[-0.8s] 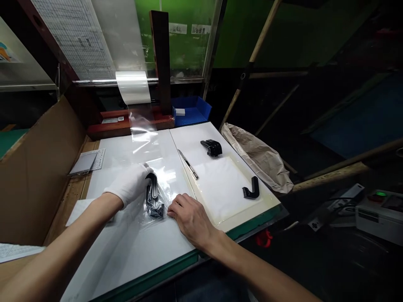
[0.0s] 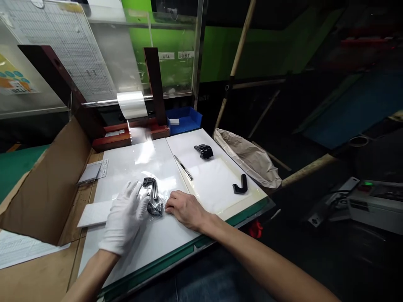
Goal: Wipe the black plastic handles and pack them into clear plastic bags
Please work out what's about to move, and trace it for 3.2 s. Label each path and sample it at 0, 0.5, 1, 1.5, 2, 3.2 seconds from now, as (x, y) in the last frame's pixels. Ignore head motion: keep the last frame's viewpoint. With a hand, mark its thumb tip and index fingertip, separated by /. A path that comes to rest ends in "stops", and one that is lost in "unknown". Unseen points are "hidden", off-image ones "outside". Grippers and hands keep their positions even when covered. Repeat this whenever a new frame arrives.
clear plastic bag film: (152, 183) (154, 189) (157, 192) (156, 190) (153, 193) (154, 195)
slim metal utility knife: (184, 168) (180, 160) (142, 152) (164, 143) (172, 153) (172, 153)
left hand: (147, 195)/(142, 182) (144, 167)/(137, 150) (145, 167)/(138, 149) (146, 166)/(137, 149) (144, 164)/(144, 159) (161, 210)/(158, 193)
right hand: (166, 209)/(169, 210) (179, 163)/(182, 161) (149, 151)/(146, 153) (166, 150)/(163, 150) (154, 157)/(154, 159) (161, 185)/(147, 176)

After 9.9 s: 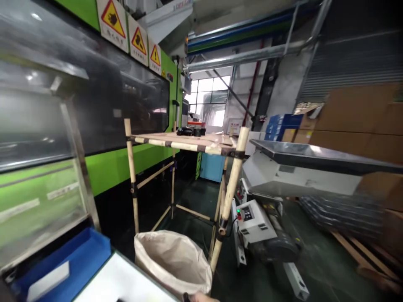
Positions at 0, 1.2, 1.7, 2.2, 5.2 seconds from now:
stack of black handles: (199, 132) (198, 131) (209, 109) hidden hidden

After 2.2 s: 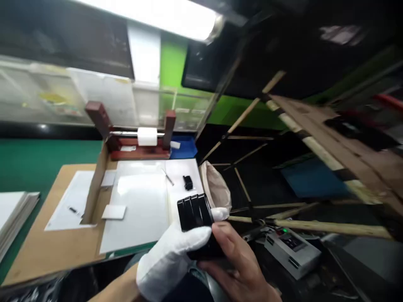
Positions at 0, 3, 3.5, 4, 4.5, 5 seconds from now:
stack of black handles: (196, 218) hidden hidden (173, 202) stops
stack of black handles: hidden (400, 135) outside (207, 228) (114, 259) (133, 247)
right hand: (207, 261)/(216, 226) outside outside (215, 256)/(217, 211) (117, 288)/(126, 246) (135, 268)/(143, 236)

